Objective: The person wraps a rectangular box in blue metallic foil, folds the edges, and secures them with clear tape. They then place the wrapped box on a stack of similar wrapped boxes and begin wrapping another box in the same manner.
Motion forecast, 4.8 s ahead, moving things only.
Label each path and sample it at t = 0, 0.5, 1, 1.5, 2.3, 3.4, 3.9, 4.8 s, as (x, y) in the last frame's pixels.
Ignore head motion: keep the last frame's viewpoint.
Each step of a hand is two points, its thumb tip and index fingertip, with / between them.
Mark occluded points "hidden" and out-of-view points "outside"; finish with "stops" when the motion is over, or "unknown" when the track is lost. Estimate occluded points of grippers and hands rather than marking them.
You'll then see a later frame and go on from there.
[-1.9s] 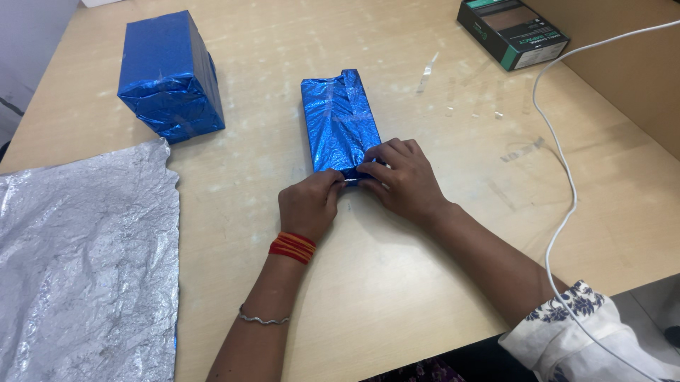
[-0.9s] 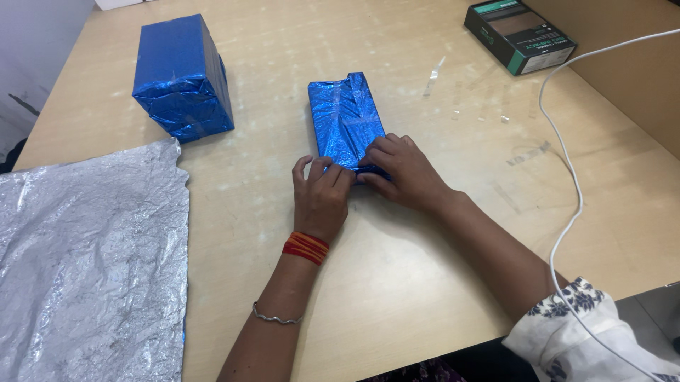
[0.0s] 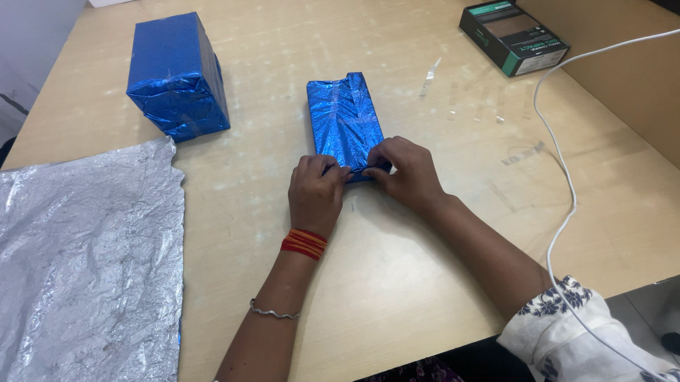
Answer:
strip of clear tape: (523, 154) (523, 154) (526, 153) (528, 153) (358, 158) (359, 171) (356, 175) (352, 167)
right hand: (368, 173)/(374, 161) (369, 171)/(376, 160) (483, 116)/(486, 104) (543, 148)/(555, 149) (364, 175)/(361, 145) (369, 194)/(362, 170) (364, 184)/(366, 155) (356, 153)/(361, 147)

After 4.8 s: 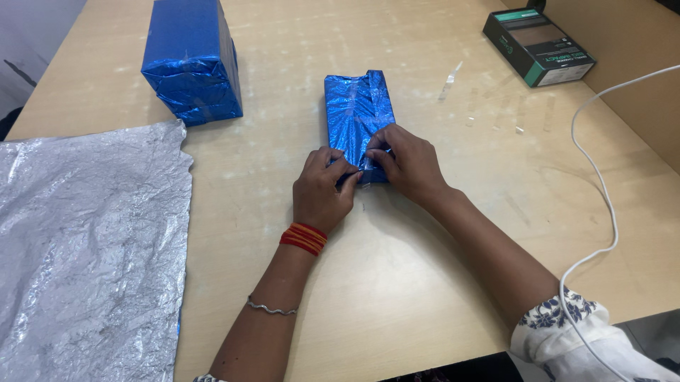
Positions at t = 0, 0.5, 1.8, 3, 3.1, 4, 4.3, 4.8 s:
flat box wrapped in blue foil: (358, 121) (356, 119) (360, 124) (327, 145) (331, 144) (314, 84) outside outside
left hand: (359, 176)/(352, 172) (362, 179)/(353, 161) (367, 170)/(334, 130) (271, 139)/(286, 145) (279, 139)/(293, 139) (296, 138)/(276, 113) (209, 38)/(190, 23) outside
right hand: (370, 153)/(376, 147) (360, 150)/(369, 137) (397, 137)/(401, 153) (376, 155)/(382, 138) (373, 156)/(378, 143) (347, 165)/(369, 102) (277, 86)/(292, 27) (197, 10)/outside

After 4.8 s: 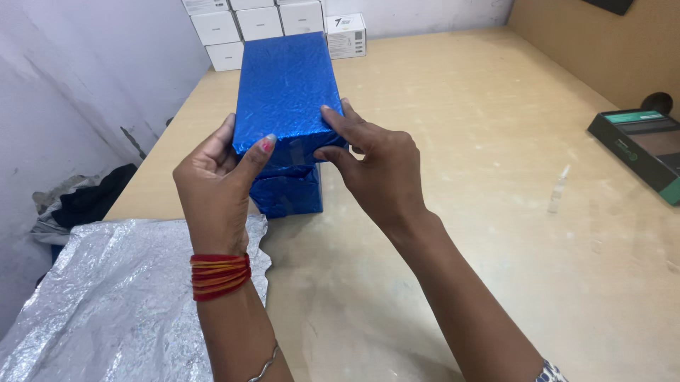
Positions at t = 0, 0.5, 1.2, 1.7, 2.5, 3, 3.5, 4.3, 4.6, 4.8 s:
flat box wrapped in blue foil: (288, 101) (286, 126) (283, 130) (281, 135) (316, 138) (307, 152) (280, 155) (260, 168) (237, 192) (241, 183)
tall stack of blue wrapped boxes: (287, 191) (287, 191) (287, 191) (281, 210) (320, 210) (308, 228) (287, 230) (266, 246) (247, 276) (250, 259)
silver and blue foil sheet: (143, 318) (143, 318) (143, 318) (143, 318) (143, 318) (143, 318) (143, 318) (89, 356) (57, 376) outside
left hand: (270, 141)/(236, 114) (256, 149)/(243, 133) (244, 154)/(243, 145) (212, 180)/(250, 173) (278, 193)/(280, 179) (270, 209)/(277, 193) (240, 215)/(228, 204) (246, 279)/(232, 247) (242, 334)/(202, 281) (289, 344)/(216, 321)
right hand: (318, 157)/(324, 109) (317, 161)/(308, 147) (322, 173)/(320, 138) (343, 170)/(329, 162) (361, 183)/(348, 180) (336, 216)/(347, 184) (312, 222)/(324, 185) (297, 260)/(300, 206) (280, 302)/(286, 241) (286, 323)/(299, 267)

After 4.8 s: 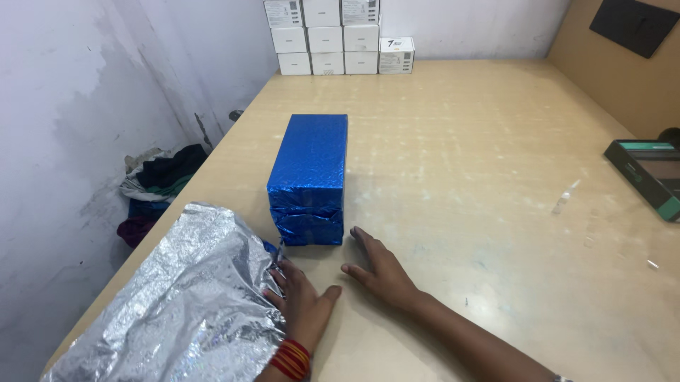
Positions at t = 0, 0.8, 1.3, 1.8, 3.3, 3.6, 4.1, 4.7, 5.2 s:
silver and blue foil sheet: (181, 308) (445, 326) (474, 290) (479, 273) (489, 290) (489, 290) (489, 290) (486, 298) (485, 290)
black and green product box: (650, 173) (650, 173) (650, 173) (650, 173) (553, 209) (503, 265) (494, 271) stops
left hand: (339, 290)/(282, 264) (508, 289)/(517, 276) (479, 270)/(451, 225) (474, 248)/(446, 210) (441, 256)/(434, 216) (417, 264)/(422, 245) (420, 272)/(420, 241) (410, 268)/(416, 240) (410, 256)/(415, 232)
right hand: (344, 265)/(356, 225) (558, 274)/(555, 272) (525, 267)/(537, 228) (551, 243)/(558, 222) (660, 181)/(599, 207) (586, 222)/(604, 229) (545, 318)/(530, 236) (581, 332)/(554, 234) (580, 327)/(553, 238)

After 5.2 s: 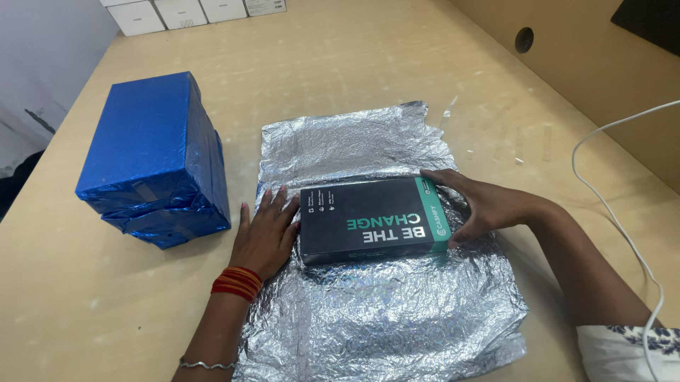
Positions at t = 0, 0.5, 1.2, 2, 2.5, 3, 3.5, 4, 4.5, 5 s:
silver and blue foil sheet: (372, 238) (371, 222) (374, 222) (375, 222) (374, 206) (368, 177) (361, 172) (363, 175) (362, 171) (355, 165)
black and green product box: (374, 220) (375, 198) (378, 199) (380, 201) (377, 197) hidden hidden hidden hidden hidden
left hand: (295, 225)/(296, 197) (313, 251)/(295, 200) (317, 258)/(299, 214) (394, 334)/(378, 326) (384, 283)/(377, 271) (365, 137)/(372, 128) (386, 234)/(369, 188) (388, 231)/(370, 186) (353, 191)/(338, 166) (362, 194)/(341, 160)
right hand: (451, 249)/(420, 169) (446, 220)/(438, 161) (446, 221)/(432, 174) (442, 210)/(435, 193) (477, 172)/(450, 174) (458, 177)/(456, 145) (456, 165)/(470, 142) (391, 206)/(390, 174) (379, 172)/(387, 155) (390, 106)/(398, 85)

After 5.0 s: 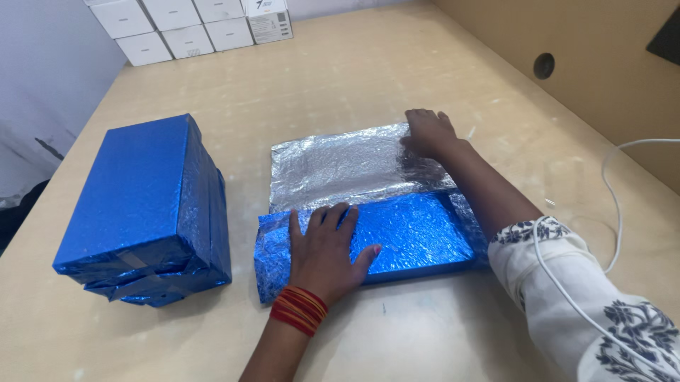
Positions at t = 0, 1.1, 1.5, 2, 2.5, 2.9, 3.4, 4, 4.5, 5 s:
silver and blue foil sheet: (367, 207) (365, 234) (369, 250) (372, 252) (383, 259) stops
left hand: (377, 250)/(353, 210) (375, 269)/(341, 217) (340, 280)/(338, 261) (388, 313)/(380, 242) (371, 291)/(376, 246) (414, 328)/(375, 261) (363, 287)/(317, 241) (363, 285)/(339, 255) stops
right hand: (401, 142)/(409, 119) (498, 267)/(477, 257) (484, 305)/(466, 294) (488, 306)/(460, 296) (410, 252)/(399, 203) (394, 292)/(372, 237) (403, 297)/(392, 217) (427, 290)/(407, 222) (451, 294)/(412, 228) (448, 287)/(429, 223)

